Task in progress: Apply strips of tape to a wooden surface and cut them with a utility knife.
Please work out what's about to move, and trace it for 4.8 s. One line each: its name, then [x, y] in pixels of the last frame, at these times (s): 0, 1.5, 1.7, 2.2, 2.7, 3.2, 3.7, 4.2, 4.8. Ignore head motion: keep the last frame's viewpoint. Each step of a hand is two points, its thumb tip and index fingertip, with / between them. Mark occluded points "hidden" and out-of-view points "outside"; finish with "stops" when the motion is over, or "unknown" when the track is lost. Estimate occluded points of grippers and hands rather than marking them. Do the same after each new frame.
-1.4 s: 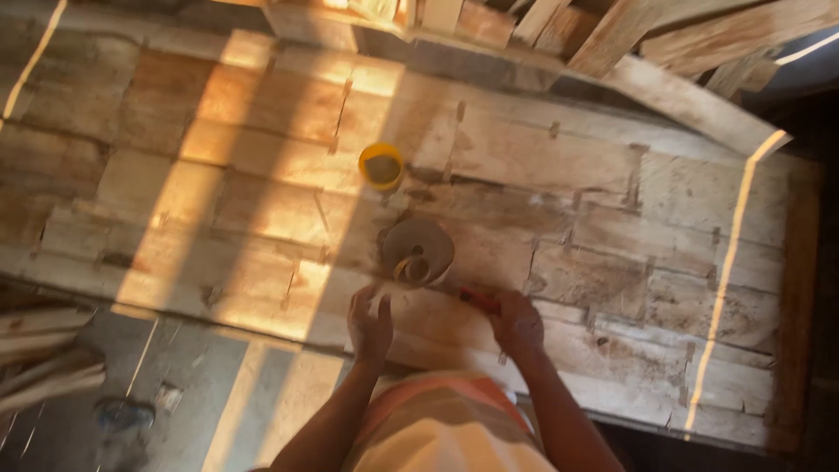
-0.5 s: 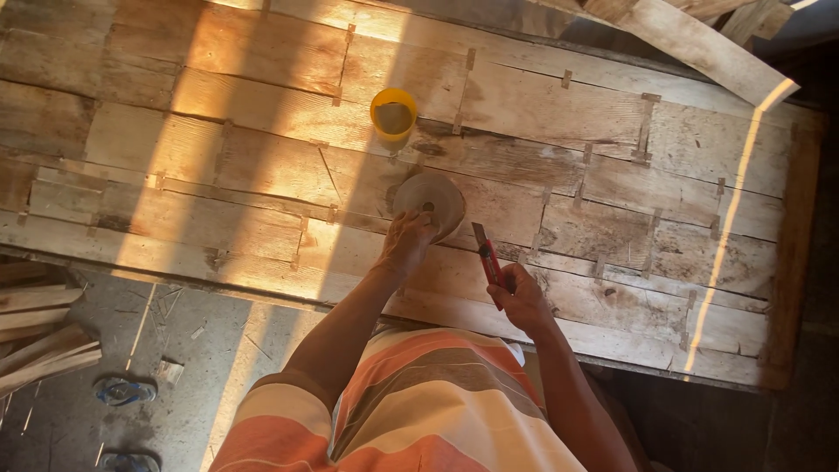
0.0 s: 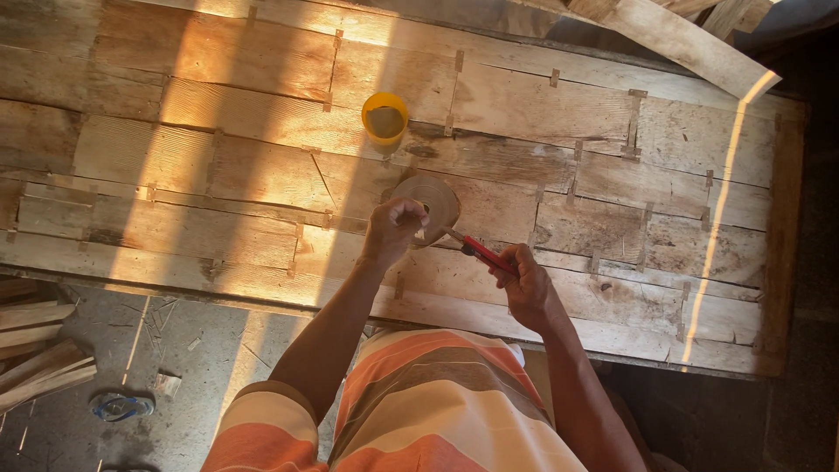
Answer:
red utility knife: [482, 253] [468, 269] [468, 268] [451, 249] stops
strip of brown paper tape: [422, 223] [385, 209] [379, 203] [374, 207] [374, 211] [390, 218] [387, 210] [394, 217] [397, 221]
left hand: [424, 219]/[420, 213] [390, 245]/[395, 206] [384, 248]/[384, 203] [392, 222]/[385, 206] [382, 212]/[376, 197] [377, 229]/[377, 228] [374, 223]/[374, 223] [380, 220]/[377, 212] [379, 219]/[369, 191]
right hand: [497, 271]/[498, 263] [486, 275]/[485, 264] [489, 274]/[489, 262] [404, 246]/[395, 232] [397, 233]/[392, 224] [432, 190]/[435, 182] [432, 190]/[435, 189] [418, 201]/[420, 201] [410, 196]/[413, 193]

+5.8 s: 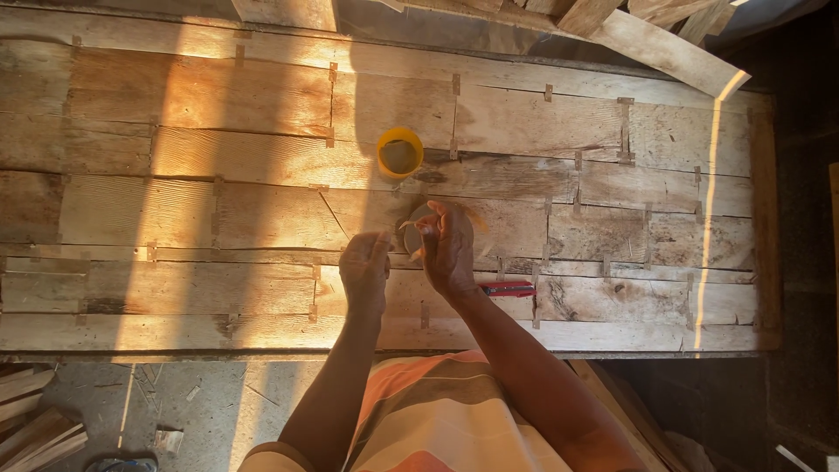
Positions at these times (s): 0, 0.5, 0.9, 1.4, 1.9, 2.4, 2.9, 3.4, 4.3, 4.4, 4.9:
strip of brown paper tape: [409, 229] [406, 233] [402, 210] [394, 183] [396, 165] [401, 160] [403, 165] [401, 159] [403, 176] stops
left hand: [381, 235]/[383, 237] [391, 231]/[390, 222] [394, 212]/[383, 198] [379, 189]/[367, 180] [386, 166]/[380, 161] [399, 161]/[359, 156] [397, 157]/[360, 162] [379, 156]/[368, 157] [384, 152]/[384, 160] stops
right hand: [423, 222]/[431, 205] [407, 237]/[416, 209] [410, 221]/[413, 197] [416, 185]/[415, 176] [405, 161]/[408, 168] [403, 159]/[413, 165] [409, 160]/[417, 166] [413, 158]/[415, 162] [423, 181]/[422, 139] [423, 193]/[404, 149] [414, 193]/[402, 149]

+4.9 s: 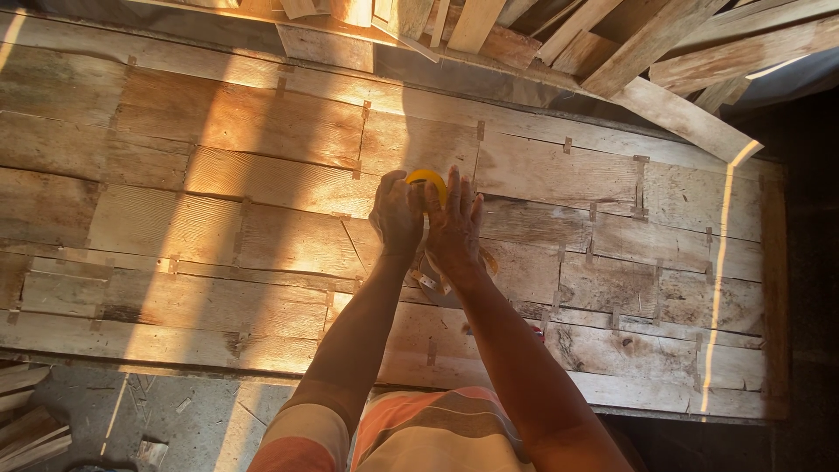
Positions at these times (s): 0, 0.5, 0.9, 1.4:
strip of brown paper tape: [429, 208] [430, 207] [462, 230] [533, 266]
left hand: [415, 185]/[411, 190] [415, 182]/[409, 190] [452, 225]/[451, 227] [522, 258]/[522, 261]
right hand: [437, 225]/[431, 183] [444, 221]/[443, 195] [479, 235]/[476, 230] [546, 262]/[541, 262]

